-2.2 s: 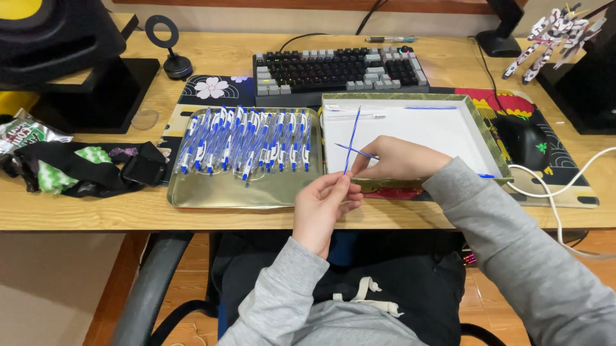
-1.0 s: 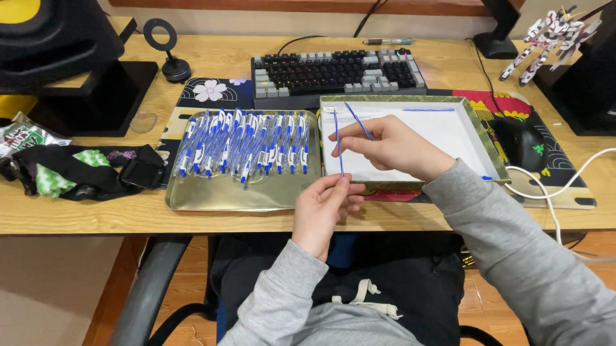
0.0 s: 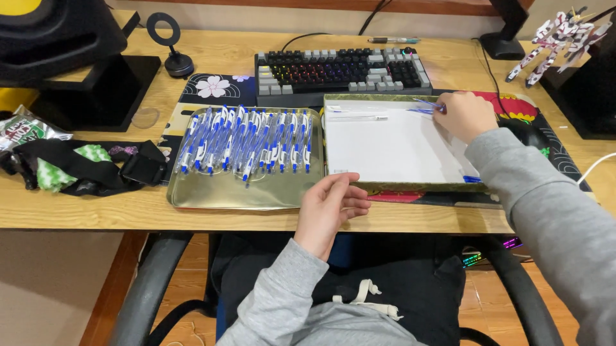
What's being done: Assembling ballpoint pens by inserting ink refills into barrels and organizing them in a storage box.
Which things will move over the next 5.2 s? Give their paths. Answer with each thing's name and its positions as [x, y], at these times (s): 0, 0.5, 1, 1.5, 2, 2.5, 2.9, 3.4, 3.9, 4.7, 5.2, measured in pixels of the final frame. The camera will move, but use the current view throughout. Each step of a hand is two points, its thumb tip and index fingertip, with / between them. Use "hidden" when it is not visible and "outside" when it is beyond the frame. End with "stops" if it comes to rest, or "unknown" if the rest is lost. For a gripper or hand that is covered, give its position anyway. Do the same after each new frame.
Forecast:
blue ink refill: [430, 104] [430, 101] [430, 98] [422, 100] [417, 98] [388, 83] [392, 91] [366, 113] [360, 145] [355, 144] [359, 149]
blue ink refill: [424, 111] [438, 113] stops
clear pen barrel with white clip: hidden hidden hidden hidden [211, 150] [338, 112] [360, 130] [324, 146] [310, 168] [318, 167] [323, 169]
blue pen plunger: hidden hidden hidden hidden hidden [370, 81] [386, 94] [329, 128] [295, 135] [302, 133] [306, 133]
left hand: [345, 179]/[359, 177] [346, 180]/[361, 178] [238, 150]/[231, 141] [235, 166]/[224, 160] [217, 150]/[212, 149] [308, 148]/[304, 143] [335, 168]/[336, 155] [316, 158]/[318, 151] [304, 159]/[303, 152] [313, 162]/[307, 146] [319, 162]/[314, 146]
right hand: [436, 114]/[438, 109] [435, 110]/[438, 111] [429, 106]/[431, 107] [419, 106]/[422, 107] [413, 107]/[414, 110] [377, 94]/[356, 111] [366, 112]/[364, 121] [353, 114]/[332, 121] [334, 150]/[320, 147] [335, 143]/[317, 147] [340, 148]/[324, 153]

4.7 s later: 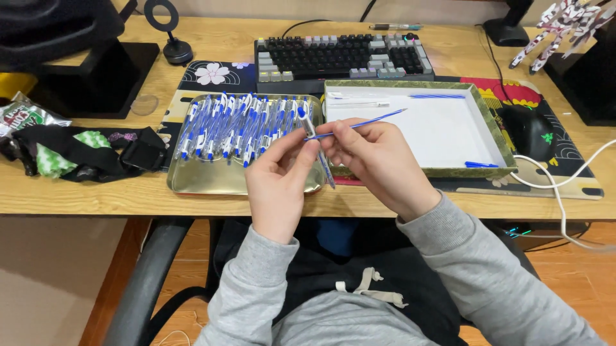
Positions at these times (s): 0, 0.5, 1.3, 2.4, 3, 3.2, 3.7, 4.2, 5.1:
blue ink refill: [356, 126] [359, 131] [426, 85] [478, 141] [438, 136] [402, 174] [420, 89] [488, 40] [425, 78]
clear pen barrel with white clip: [319, 150] [323, 153] [362, 162] [368, 189] [376, 201] [363, 167] [376, 113] [448, 57] [411, 101]
blue pen plunger: [301, 111] [306, 111] [371, 116] [483, 164] stops
blue ink refill: hidden hidden hidden hidden hidden hidden [369, 139] [374, 127] [351, 119]
left hand: [314, 145]/[307, 129] [319, 145]/[314, 129] [363, 159]/[365, 151] [374, 177]/[378, 171] [374, 186]/[376, 162] [348, 161]/[343, 145] [362, 173]/[367, 167] [360, 169]/[367, 166] [344, 161]/[351, 158]
right hand: [335, 125]/[318, 129] [340, 130]/[324, 136] [377, 101]/[368, 108] [460, 161]/[474, 166] [416, 146]/[417, 168] [378, 192]/[383, 197] [371, 115]/[370, 113] [438, 47]/[431, 53] [392, 100]/[391, 99]

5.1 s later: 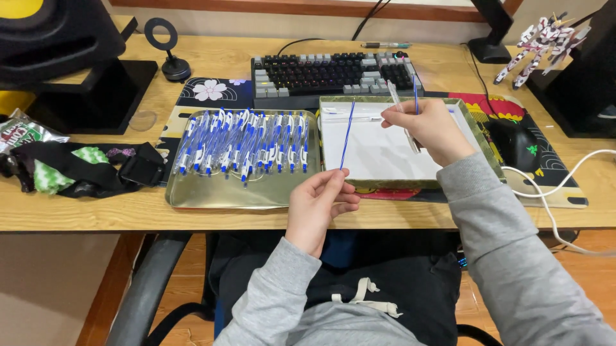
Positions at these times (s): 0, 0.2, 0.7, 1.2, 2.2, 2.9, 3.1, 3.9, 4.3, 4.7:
blue ink refill: [416, 95] [411, 100] [390, 116] [365, 125] [437, 106] [363, 108] [362, 107] [363, 121] [367, 121] [369, 127]
clear pen barrel with white clip: [403, 116] [401, 121] [393, 130] [366, 145] [437, 106] [363, 103] [361, 101] [358, 134] [349, 136] [352, 140]
blue ink refill: [347, 135] [340, 133] [325, 124] [330, 128] [418, 114] [428, 112] stops
left hand: [341, 175]/[347, 171] [335, 172]/[346, 170] [322, 166]/[335, 165] [331, 169]/[342, 168] [340, 169]/[359, 177] [331, 166]/[351, 174] stops
right hand: [385, 116]/[384, 115] [383, 123]/[384, 123] [375, 138]/[377, 137] [338, 144]/[330, 145] [433, 116]/[436, 120] [368, 120]/[370, 109] [364, 118]/[368, 107] [362, 142]/[359, 132] [366, 142]/[366, 137] [367, 149]/[368, 144]

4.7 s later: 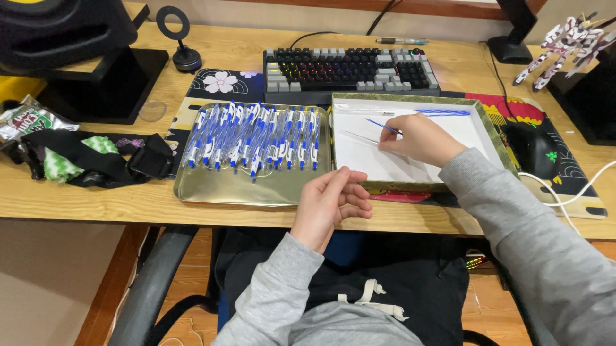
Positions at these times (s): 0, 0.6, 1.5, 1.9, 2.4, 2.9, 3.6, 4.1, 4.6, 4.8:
blue ink refill: [384, 127] [380, 120] [370, 99] [385, 77] [409, 80] [449, 91] [418, 164] [402, 179] [403, 169] [420, 157]
clear pen barrel with white clip: [368, 140] [366, 134] [356, 113] [369, 116] stops
clear pen barrel with white clip: hidden hidden hidden hidden hidden [395, 155] [354, 190] [355, 187] [366, 184] [369, 187]
blue pen plunger: hidden hidden hidden hidden hidden [434, 150] [368, 147] [362, 150] [377, 157] [384, 154]
left hand: [347, 170]/[366, 177] [347, 169]/[366, 178] [343, 166]/[363, 173] [252, 132]/[243, 123] [233, 144]/[228, 142] [370, 182]/[374, 170] [350, 162]/[353, 156] [355, 163]/[348, 153] [373, 174]/[366, 157] [374, 175]/[365, 160]
right hand: [381, 149]/[382, 144] [380, 138]/[380, 135] [371, 118]/[373, 114] [390, 93]/[388, 97] [410, 100]/[404, 103] [424, 104]/[406, 119] [388, 158]/[370, 162] [367, 174]/[355, 167] [384, 163]/[370, 170] [408, 143]/[385, 155]

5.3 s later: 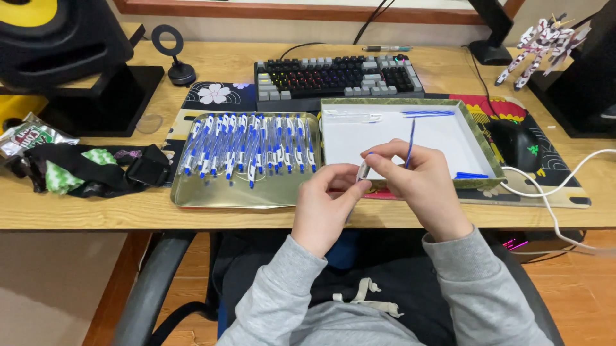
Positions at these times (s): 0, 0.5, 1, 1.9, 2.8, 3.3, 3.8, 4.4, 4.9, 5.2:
blue ink refill: [410, 144] [482, 103] [482, 128] [466, 143] [419, 127] [495, 60] [444, 84] [425, 101] [369, 130] [357, 140]
clear pen barrel with white clip: [358, 183] [366, 189] [358, 199] [356, 204] [385, 135] [464, 58] [422, 92] [424, 106] [375, 136] [359, 142]
blue pen plunger: [371, 155] [416, 129] [475, 154] [461, 174] stops
blue ink refill: hidden hidden hidden hidden [376, 157] [382, 145] [376, 141] [345, 128] [319, 118] [323, 121]
left hand: [368, 183]/[359, 169] [368, 188]/[375, 183] [363, 185]/[368, 178] [358, 184]/[357, 168] [367, 188]/[371, 183] [368, 188]/[374, 185] [361, 183]/[367, 182] [338, 169]/[343, 167] [317, 163]/[327, 162] [320, 166]/[330, 164]
right hand: [368, 158]/[365, 155] [433, 111]/[421, 117] [466, 144]/[465, 145] [454, 151]/[467, 163] [383, 142]/[378, 141] [453, 54]/[451, 59] [398, 94]/[390, 100] [421, 122]/[419, 125] [364, 152]/[367, 152] [356, 163]/[358, 162]

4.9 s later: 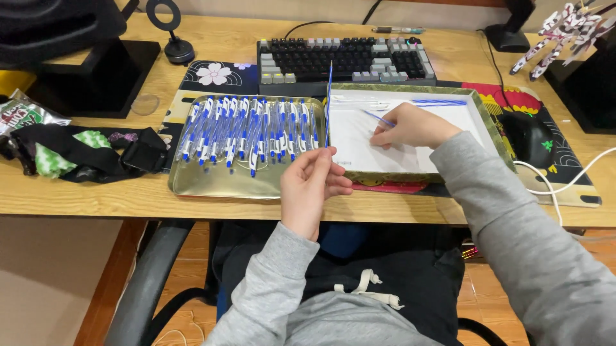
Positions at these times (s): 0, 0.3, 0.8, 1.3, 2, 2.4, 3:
blue ink refill: [379, 118] [366, 128] [357, 136] [385, 100] [430, 103] [443, 103] [442, 100]
clear pen barrel with white clip: [385, 125] [368, 131] [360, 140] [363, 103] [434, 104] [454, 111] [450, 105]
blue ink refill: [329, 104] [333, 108] [335, 108] [344, 113] [427, 110] stops
left hand: [326, 153]/[336, 152] [328, 156]/[338, 154] [330, 156]/[340, 154] [341, 158]/[352, 156] [390, 287]/[383, 295] [355, 244]/[356, 257] [354, 244]/[355, 257]
right hand: [373, 141]/[376, 141] [365, 153]/[366, 151] [356, 156]/[357, 161] [344, 117]/[334, 120] [438, 117]/[440, 119] [449, 114]/[454, 118] [442, 110]/[451, 122]

